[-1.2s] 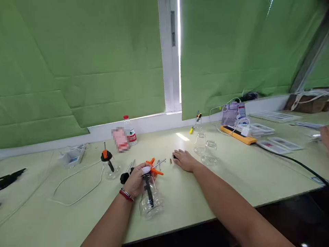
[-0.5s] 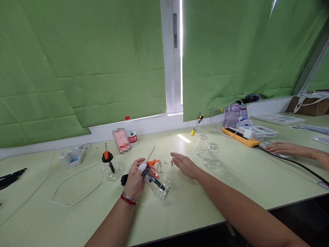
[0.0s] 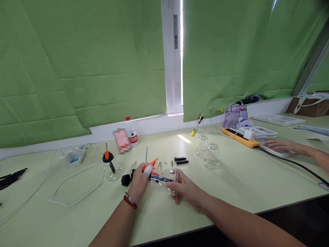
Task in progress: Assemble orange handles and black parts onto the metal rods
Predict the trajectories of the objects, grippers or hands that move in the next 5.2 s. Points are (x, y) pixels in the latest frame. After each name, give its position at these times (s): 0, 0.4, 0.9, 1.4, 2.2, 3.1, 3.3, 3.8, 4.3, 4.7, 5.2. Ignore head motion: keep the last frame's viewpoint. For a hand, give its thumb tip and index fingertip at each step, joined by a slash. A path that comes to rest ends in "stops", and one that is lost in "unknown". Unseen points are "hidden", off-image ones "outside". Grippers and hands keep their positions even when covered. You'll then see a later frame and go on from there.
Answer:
clear sprayer bottle: (166, 180) (171, 181) (173, 188) (179, 188) (201, 179) (214, 162) (209, 160) (195, 153) (194, 149) stops
black sprayer cap with metal rod: (149, 176) (152, 177) (154, 179) (157, 184) (150, 177) (151, 179) (151, 178) (151, 178) (151, 179) (151, 177) (155, 171)
orange sprayer handle: (154, 173) (155, 162) (159, 164) (164, 168) (154, 162) (156, 163) (156, 163) (156, 163) (156, 163) (156, 162) (161, 188)
black plastic pump tube: (167, 180) (171, 180) (174, 186) (173, 188) (168, 176) (170, 179) (170, 178) (170, 179) (170, 179) (166, 177) (170, 170)
left hand: (152, 165)/(150, 173) (155, 165)/(156, 173) (157, 168)/(157, 174) (163, 170)/(162, 179) (152, 164)/(151, 172) (154, 167)/(153, 174) (154, 167)/(154, 174) (154, 167)/(154, 174) (154, 168)/(155, 174) (151, 164)/(154, 171) (164, 174)/(160, 171)
right hand: (167, 184)/(169, 175) (176, 185)/(174, 167) (176, 181)/(171, 174) (184, 199)/(171, 201) (208, 189)/(206, 169) (212, 173)/(219, 160) (209, 170)/(215, 158) (204, 164)/(210, 169) (197, 165)/(192, 161) (170, 181)/(165, 176) (173, 167)/(175, 176)

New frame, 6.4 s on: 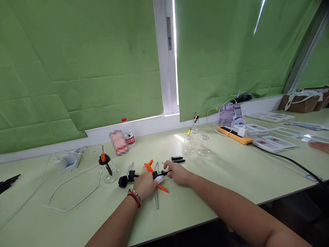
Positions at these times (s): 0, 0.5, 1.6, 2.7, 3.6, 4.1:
black plastic pump tube: (168, 172) (167, 172) (167, 171) (179, 163) (182, 161) (179, 168)
right hand: (171, 175)/(165, 171) (170, 174)/(165, 172) (170, 173)/(166, 171) (181, 161)/(182, 163) (186, 154)/(188, 158) (182, 171)/(183, 167)

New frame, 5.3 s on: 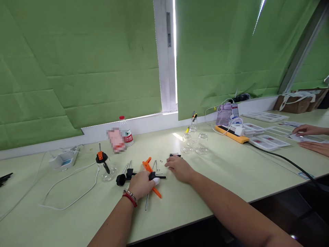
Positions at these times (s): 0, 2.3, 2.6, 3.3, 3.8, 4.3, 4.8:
black sprayer cap with metal rod: (152, 176) (166, 191) (164, 185) (161, 188) (147, 166) (158, 159) (162, 155)
orange sprayer handle: (156, 192) (152, 202) (150, 201) (146, 199) (142, 181) (148, 176) (145, 165)
left hand: (157, 179)/(150, 183) (166, 197)/(169, 190) unknown
right hand: (170, 167)/(165, 168) (164, 176)/(167, 178) (164, 179)/(166, 182) (161, 162)/(160, 166) (158, 168)/(157, 171) (159, 159)/(160, 156) (162, 156)/(163, 151)

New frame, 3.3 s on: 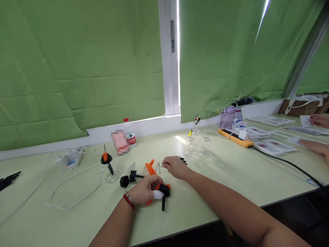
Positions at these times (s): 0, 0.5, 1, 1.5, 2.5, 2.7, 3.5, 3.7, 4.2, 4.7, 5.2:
black sprayer cap with metal rod: (164, 190) (151, 168) (162, 162) (166, 158) (142, 163) (135, 164) (141, 168) (138, 164) (131, 172) stops
orange sprayer handle: (151, 200) (148, 182) (152, 177) (149, 167) (148, 163) stops
clear sprayer bottle: (112, 172) (112, 172) (112, 172) (112, 172) (112, 172) (114, 172) (113, 173) (114, 172) (114, 173) (106, 172) (141, 194)
black sprayer head with orange handle and rod: (106, 158) (106, 158) (106, 158) (106, 158) (107, 159) (107, 158) (107, 160) (107, 160) (107, 160) (101, 159) (137, 165)
left hand: (163, 196)/(163, 188) (154, 173)/(150, 169) (156, 174)/(154, 169) (149, 173)/(147, 167) (115, 158)/(104, 153) (116, 161)/(103, 154) (115, 164)/(104, 158) (116, 164)/(105, 158) (116, 163)/(105, 159) (111, 161)/(98, 154) (138, 167)/(141, 159)
right hand: (164, 165)/(164, 168) (161, 170)/(160, 173) (162, 161)/(163, 158) (166, 158)/(167, 154) (145, 169)/(140, 162) (140, 170)/(134, 164) (147, 173)/(139, 166) (146, 174)/(136, 165) (141, 181)/(128, 174) (141, 185)/(128, 173) (163, 148)/(160, 159)

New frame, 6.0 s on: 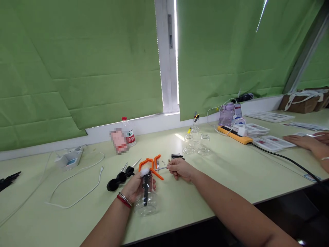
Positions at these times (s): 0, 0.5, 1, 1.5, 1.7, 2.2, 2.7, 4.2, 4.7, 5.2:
clear sprayer bottle: (147, 200) (146, 199) (146, 199) (147, 198) (147, 198) (147, 195) (147, 195) (160, 171) stops
left hand: (150, 168)/(151, 177) (149, 168)/(152, 175) (149, 167)/(151, 176) (148, 167)/(152, 174) (148, 167)/(152, 174) (146, 165)/(150, 172) (145, 165)/(150, 172) (144, 165)/(145, 171) stops
right hand: (166, 166)/(169, 169) (166, 165)/(170, 168) (166, 166)/(169, 168) (167, 164)/(169, 165) (168, 165)/(170, 165) (172, 167)/(171, 170) (173, 166)/(173, 171) (165, 167)/(162, 158) (165, 174)/(161, 159) (166, 183)/(159, 162)

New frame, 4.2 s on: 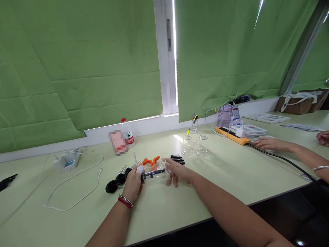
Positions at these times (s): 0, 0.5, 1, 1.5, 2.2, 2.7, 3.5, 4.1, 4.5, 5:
clear sprayer bottle: (159, 172) (160, 172) (161, 173) (162, 171) (165, 173) (194, 155) (203, 155) stops
black sprayer head with orange handle and rod: (142, 176) (143, 177) (143, 177) (145, 179) (148, 179) (144, 175) (149, 179) (150, 172) (149, 171) (150, 175)
left hand: (143, 166)/(144, 173) (145, 165)/(145, 174) (145, 165)/(145, 174) (147, 166)/(149, 178) (150, 166)/(150, 177) (144, 167)/(143, 175) (150, 166)/(151, 177) (156, 178)/(155, 173) (155, 174)/(152, 174) (157, 176)/(151, 180)
right hand: (165, 168)/(161, 159) (165, 175)/(161, 160) (166, 184)/(159, 163) (169, 182)/(162, 184) (169, 173)/(162, 168) (192, 163)/(195, 154) (170, 177)/(163, 168) (163, 168)/(165, 174) (165, 171)/(162, 173) (167, 171)/(163, 170)

